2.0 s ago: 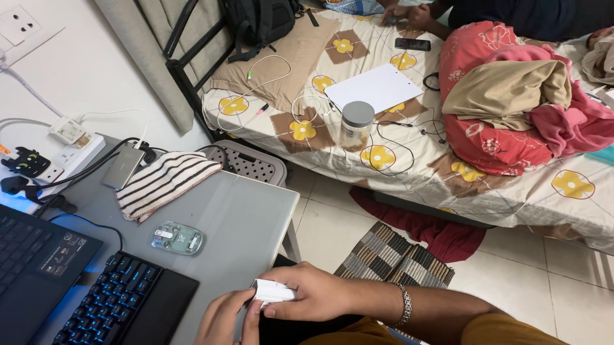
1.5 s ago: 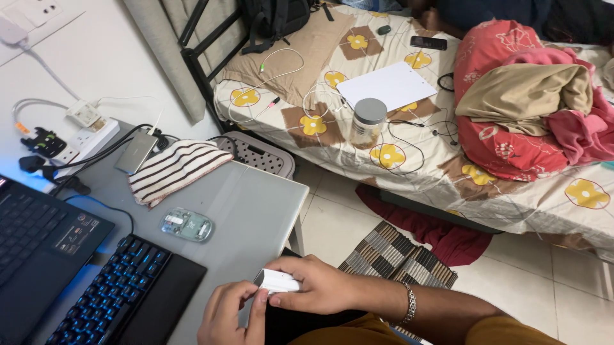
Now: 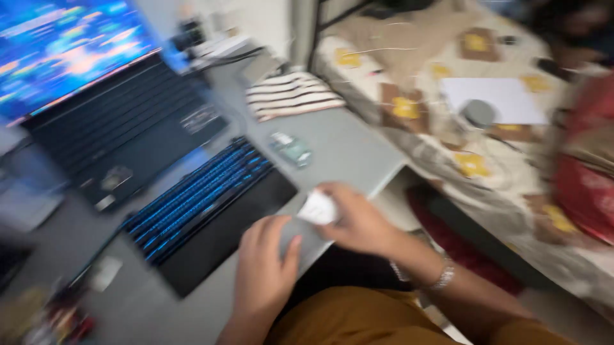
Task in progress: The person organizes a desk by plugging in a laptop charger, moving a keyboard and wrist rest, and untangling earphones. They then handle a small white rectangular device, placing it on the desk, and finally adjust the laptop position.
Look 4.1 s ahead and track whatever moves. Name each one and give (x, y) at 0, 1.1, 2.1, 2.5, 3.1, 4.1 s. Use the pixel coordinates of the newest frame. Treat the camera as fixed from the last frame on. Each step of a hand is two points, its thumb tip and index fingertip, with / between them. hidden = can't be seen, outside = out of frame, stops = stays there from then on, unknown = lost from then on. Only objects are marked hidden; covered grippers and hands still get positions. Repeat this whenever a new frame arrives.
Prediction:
small white rectangular device: (318, 208) (331, 137) (344, 133) stops
left hand: (296, 239)/(290, 220) (227, 256)/(211, 244) (227, 259)/(215, 245) (216, 257)/(199, 243) outside outside
right hand: (318, 225)/(317, 190) (330, 146)/(313, 126) (408, 115)/(410, 115) unknown

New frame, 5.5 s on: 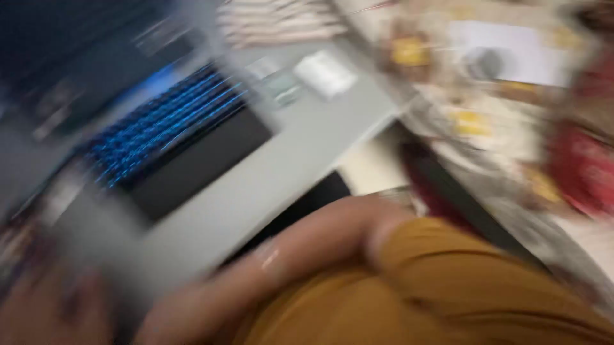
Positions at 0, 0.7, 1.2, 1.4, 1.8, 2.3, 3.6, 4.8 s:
cartoon figure keychain with keys: (11, 272) (11, 272) (11, 272) (11, 272) (11, 272) outside (85, 237) (64, 295)
light blue pen: (20, 212) (20, 212) (20, 212) (20, 212) (20, 212) (20, 212) (20, 212) (0, 220)
left hand: (102, 257)/(86, 245) outside outside outside outside outside (71, 280)/(86, 266) (75, 302)/(52, 301)
right hand: outside/(149, 325) outside outside outside (105, 330)/(91, 337) (8, 294)/outside (83, 261)/(61, 244) (19, 200)/(13, 204)

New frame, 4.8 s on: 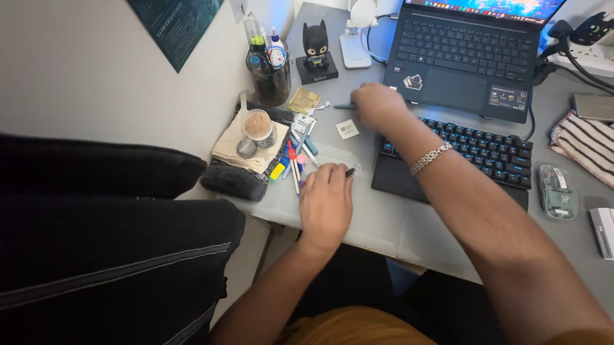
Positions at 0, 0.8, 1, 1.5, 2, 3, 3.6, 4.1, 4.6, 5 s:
cartoon figure keychain with keys: (351, 172) (345, 179) (339, 178) stops
light blue pen: (345, 106) (358, 99) stops
small white wrapper scrap: (321, 106) (322, 102) (364, 116) (499, 228) (581, 307) outside hidden hidden hidden hidden
left hand: (349, 180)/(344, 168) (353, 179)/(347, 165) (363, 168)/(353, 145) (505, 229)/(504, 216) (577, 295)/(581, 285) outside (542, 296)/(551, 276) (524, 151)/(520, 135) (481, 138)/(475, 117) (424, 136)/(418, 117)
right hand: (360, 106)/(354, 105) (327, 102)/(331, 101) (353, 116)/(351, 113) (514, 227)/(521, 220) (611, 327)/outside outside outside (586, 138)/(574, 127) (513, 154)/(501, 146) (511, 165)/(506, 149)

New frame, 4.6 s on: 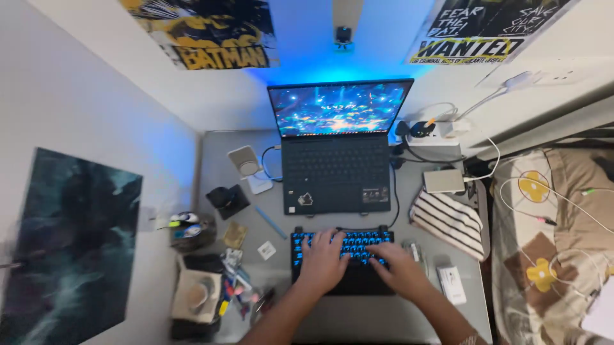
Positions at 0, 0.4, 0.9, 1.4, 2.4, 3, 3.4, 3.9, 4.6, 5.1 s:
left hand: (348, 256)/(343, 237) (313, 259)/(307, 242) (312, 221)/(313, 217) (307, 220)/(311, 215) (307, 222)/(311, 217) (309, 218)/(312, 215) (300, 223)/(298, 218) (320, 274)/(314, 265) outside outside
right hand: (372, 260)/(366, 250) (375, 262)/(372, 246) (363, 221)/(363, 216) (364, 217)/(361, 215) (362, 216)/(362, 218) (362, 215)/(363, 217) (380, 217)/(379, 214) (429, 232)/(426, 230) (499, 323)/(487, 312) (463, 344)/(446, 332)

